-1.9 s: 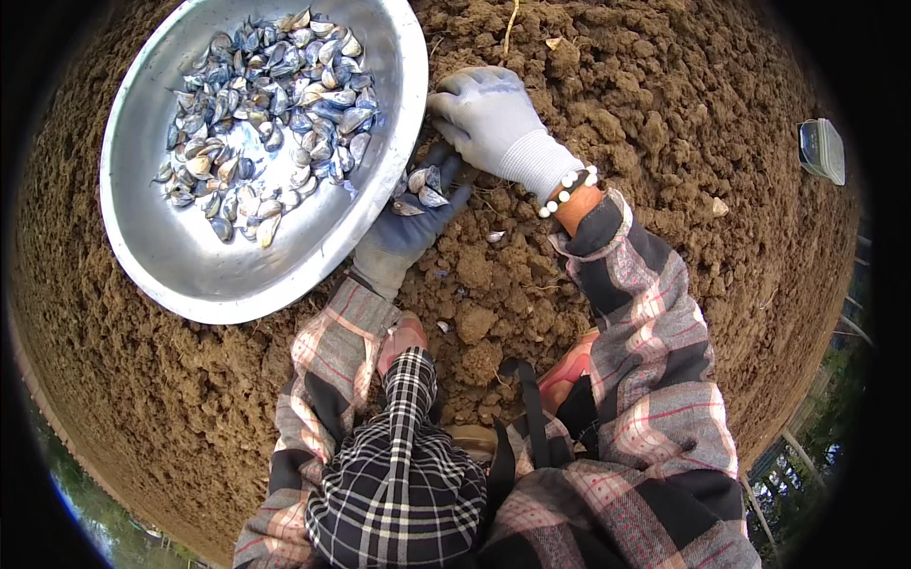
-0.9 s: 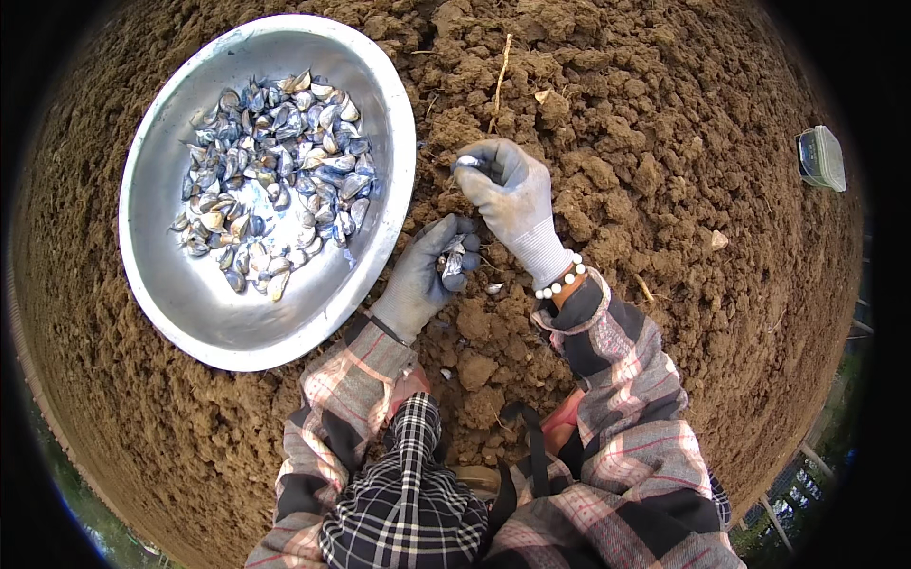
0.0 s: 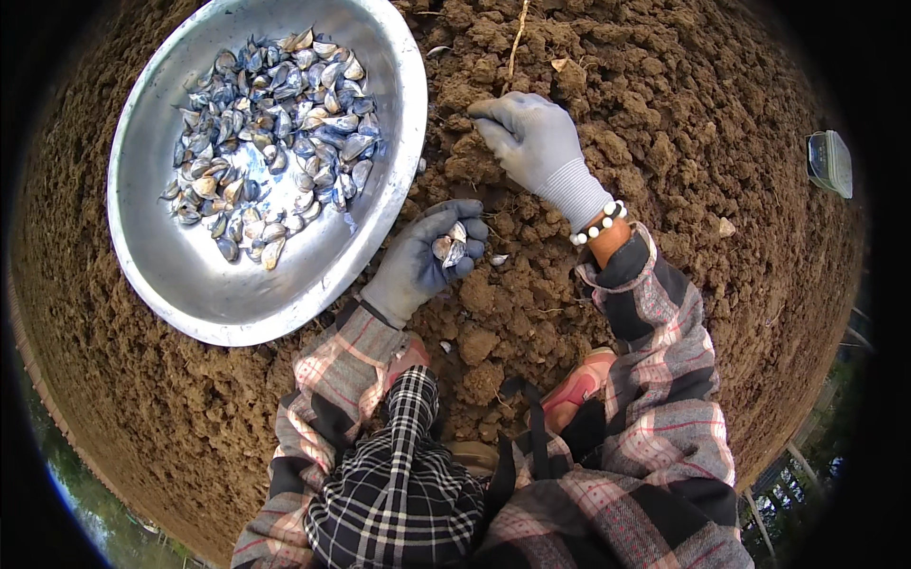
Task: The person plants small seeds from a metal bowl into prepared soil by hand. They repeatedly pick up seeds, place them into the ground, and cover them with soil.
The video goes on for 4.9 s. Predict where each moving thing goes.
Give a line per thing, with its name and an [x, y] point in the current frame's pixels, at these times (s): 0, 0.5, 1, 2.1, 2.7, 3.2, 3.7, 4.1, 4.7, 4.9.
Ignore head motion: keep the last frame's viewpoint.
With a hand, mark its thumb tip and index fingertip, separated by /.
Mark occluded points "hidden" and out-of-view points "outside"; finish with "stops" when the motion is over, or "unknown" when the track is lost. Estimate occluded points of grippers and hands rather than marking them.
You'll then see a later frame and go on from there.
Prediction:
small handful of garlic cloves: [450, 246] hidden hidden hidden [478, 267] [500, 278] [498, 259] [499, 265] [512, 247] [515, 246]
blue-coated garlic clove: hidden hidden hidden hidden hidden [551, 200] [547, 155] stops
left hand: [441, 210]/[471, 206] [407, 216]/[405, 204] [405, 197]/[394, 178] [397, 181]/[387, 168] [454, 230]/[493, 224] [493, 237]/[519, 230] [473, 211]/[516, 210] [474, 216]/[509, 215] [500, 213]/[526, 205] [510, 215]/[531, 203]
right hand: [478, 126]/[474, 111] [411, 162]/[415, 160] [421, 156]/[417, 146] [520, 220]/[517, 211] [533, 252]/[534, 228] [548, 202]/[555, 196] [554, 161]/[556, 152] [503, 277]/[505, 250] [599, 127]/[602, 124] [598, 112]/[598, 111]

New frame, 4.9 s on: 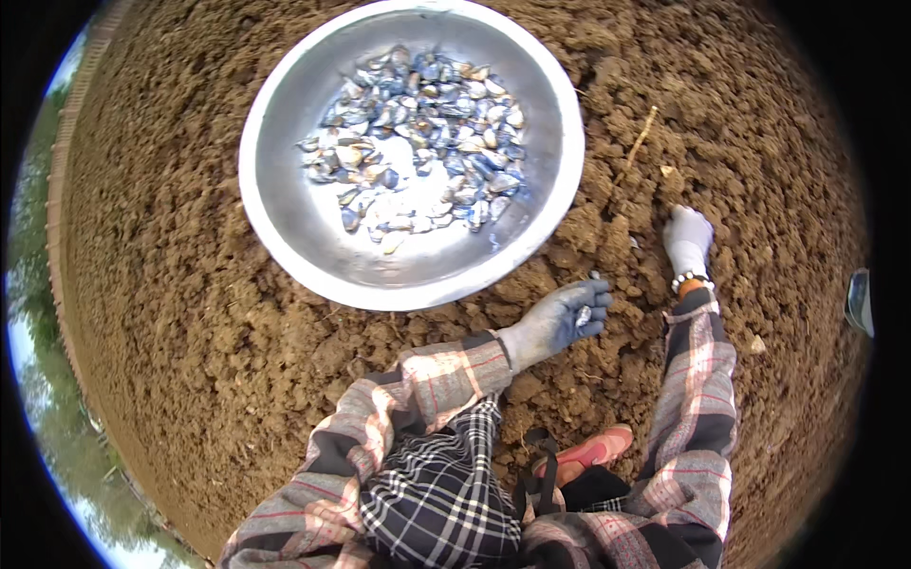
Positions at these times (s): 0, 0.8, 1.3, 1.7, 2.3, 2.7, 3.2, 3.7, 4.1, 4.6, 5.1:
left hand: [588, 288]/[605, 284] [588, 308]/[599, 273] [632, 353]/[646, 301] [563, 540]/[594, 506] outside/[434, 563] [263, 505]/[227, 474] [289, 443]/[276, 410] [284, 435]/[280, 402] [288, 441]/[282, 408] [415, 493]/[414, 462] [474, 516]/[491, 479]
right hand: [675, 221]/[675, 220] [643, 271]/[642, 248] [617, 357]/[620, 330] [635, 391]/[623, 314] [553, 463]/[531, 414] outside [279, 564]/[245, 546] [264, 552]/[235, 528] [262, 554]/[235, 528] outside/[397, 553] [785, 463]/[806, 404]

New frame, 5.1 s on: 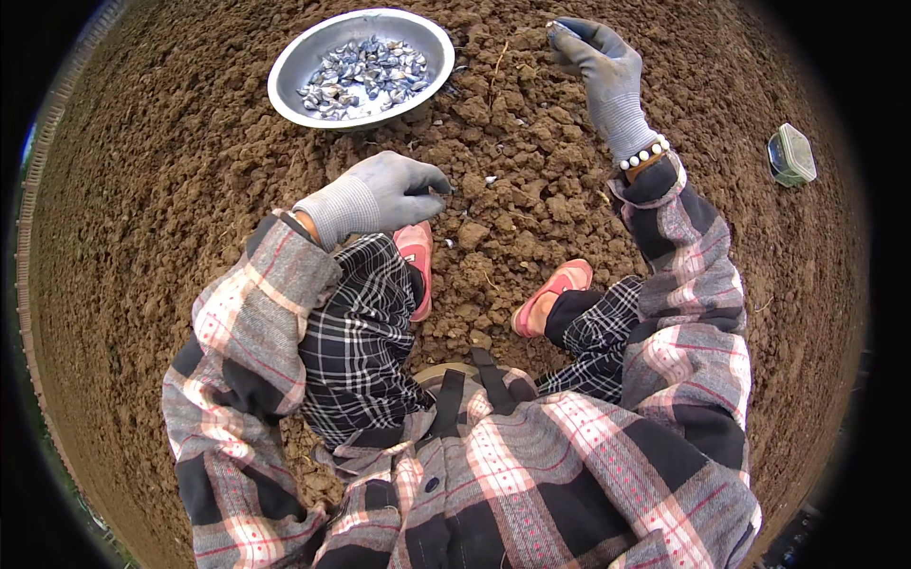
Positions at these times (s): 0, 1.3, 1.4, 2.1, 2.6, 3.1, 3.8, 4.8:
blue-coated garlic clove: [561, 28] [559, 281] [565, 275] [536, 251] [522, 277] [508, 302] [533, 313] [567, 256]
left hand: [435, 204]/[441, 187] [458, 166]/[453, 142] [457, 166]/[452, 142] [464, 166]/[459, 142] stops
right hand: [560, 32]/[560, 24] [558, 282]/[557, 277] [567, 275]/[566, 270] [536, 249]/[535, 245] [546, 290]/[540, 281] [506, 356]/[505, 347] [536, 312]/[534, 309] [568, 259]/[569, 255]

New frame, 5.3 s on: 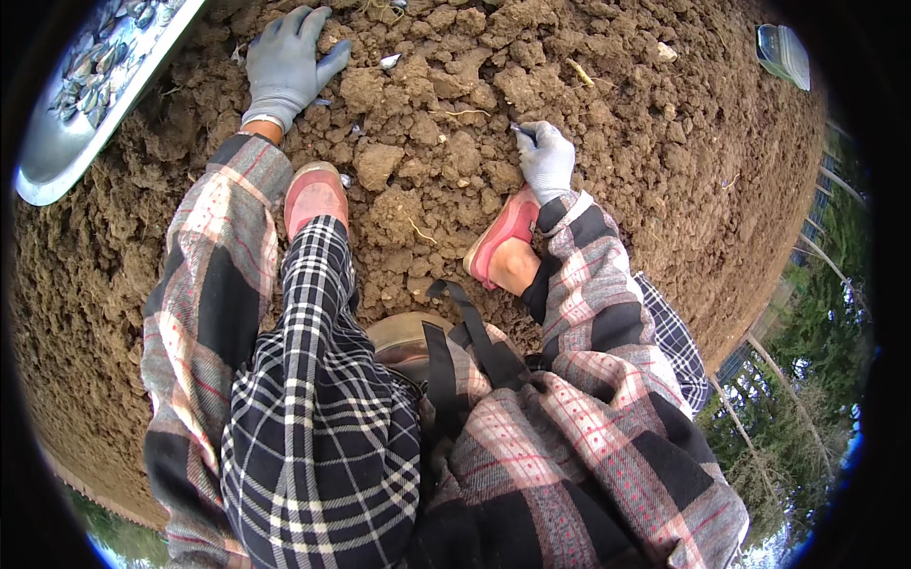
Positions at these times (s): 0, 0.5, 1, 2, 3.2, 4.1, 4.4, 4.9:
large handful of blue garlic cloves: hidden hidden hidden hidden [375, 145] [393, 142] [407, 141] [433, 158]
blue-coated garlic clove: [517, 128] [489, 129] [491, 135] hidden [524, 69] stops
blue-coated garlic clove: hidden hidden hidden hidden [554, 70] [522, 85] hidden hidden
right hand: [513, 131]/[519, 127] [487, 132]/[490, 130] [495, 140]/[500, 130] [473, 103]/[471, 84] [549, 81]/[551, 80] [521, 89]/[532, 85] [517, 79]/[522, 78] [480, 134]/[468, 108]

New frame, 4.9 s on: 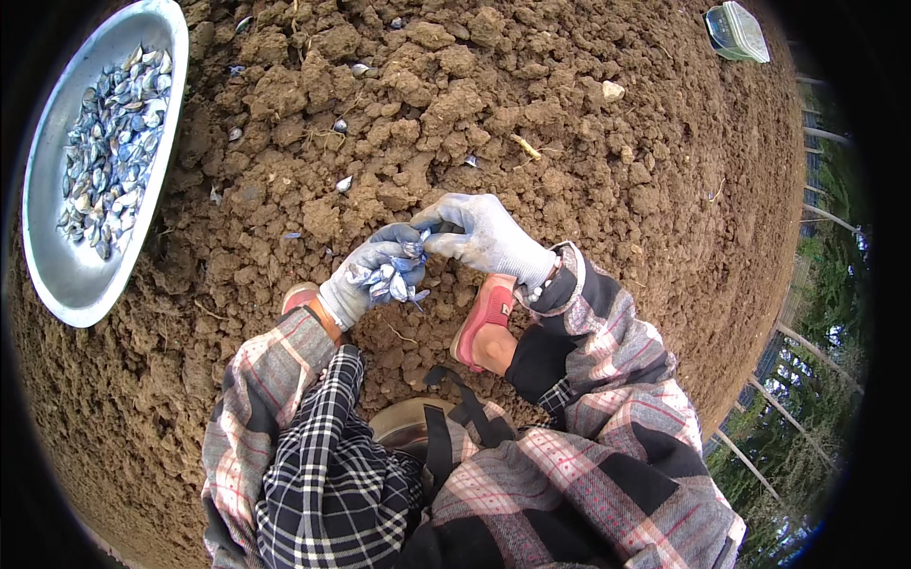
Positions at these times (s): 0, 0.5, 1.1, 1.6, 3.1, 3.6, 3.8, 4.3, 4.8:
large handful of blue garlic cloves: [396, 273] [394, 251] [397, 227] [428, 243] [472, 251] [469, 262] [478, 262] [483, 239] [464, 225]
blue-coated garlic clove: hidden hidden hidden [614, 183] [575, 241] stops
left hand: [404, 245]/[414, 234] [404, 223]/[408, 205] [399, 195]/[422, 186] [448, 198]/[483, 186] [491, 216]/[509, 217] [493, 225]/[508, 233] [501, 223]/[515, 231] [501, 198]/[517, 205] [481, 183]/[496, 188]
right hand: [430, 247]/[417, 223] [489, 120]/[490, 113] [448, 181]/[434, 152] [619, 204]/[614, 177] [503, 248]/[511, 212] [505, 260]/[504, 242] [507, 255]/[507, 236] [576, 196]/[571, 190] [568, 197]/[563, 192]

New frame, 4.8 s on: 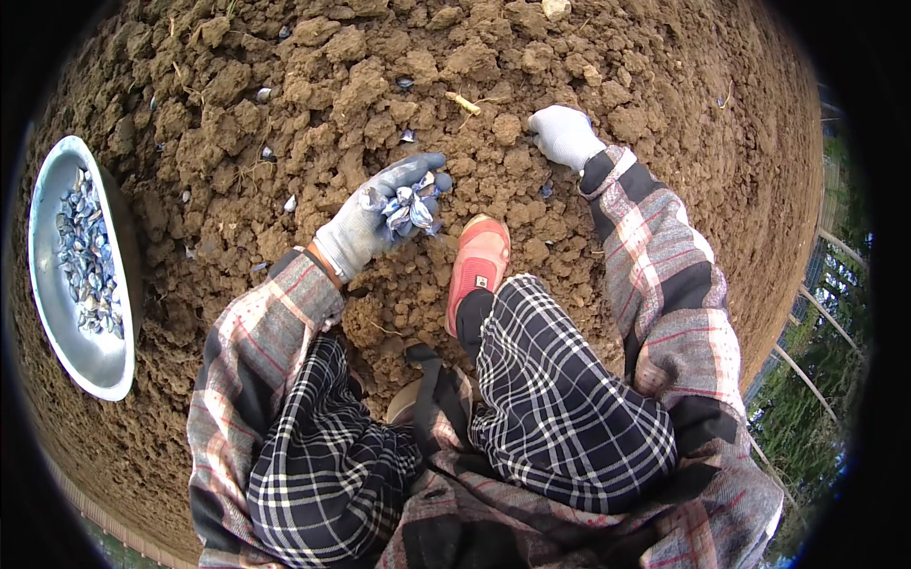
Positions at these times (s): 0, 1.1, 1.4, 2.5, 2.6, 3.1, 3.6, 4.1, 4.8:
pale small stone: [555, 7] [555, 7] [555, 7] [555, 7] [555, 7] [555, 7] [617, 31] [676, 64] [671, 69]
large handful of blue garlic cloves: [410, 208] [421, 221] [428, 209] [431, 189] [423, 176] [397, 166] [388, 171] [393, 169] [422, 147]
blue-coated garlic clove: hidden hidden hidden [476, 162] [511, 92] [531, 54] [547, 24] stops
left hand: [413, 161]/[439, 157] [429, 172]/[448, 169] [432, 165]/[452, 162] [432, 143]/[454, 141] [421, 132]/[446, 128] [389, 123]/[417, 115] [379, 131]/[408, 123] [389, 126]/[423, 120] [408, 103]/[453, 95]
right hand: [544, 137]/[538, 132] [432, 178]/[414, 151] [545, 90]/[542, 87] [486, 171]/[476, 151] [514, 108]/[508, 94] [543, 57]/[537, 56] [580, 23]/outside [660, 60]/[674, 60] [454, 147]/[443, 114]

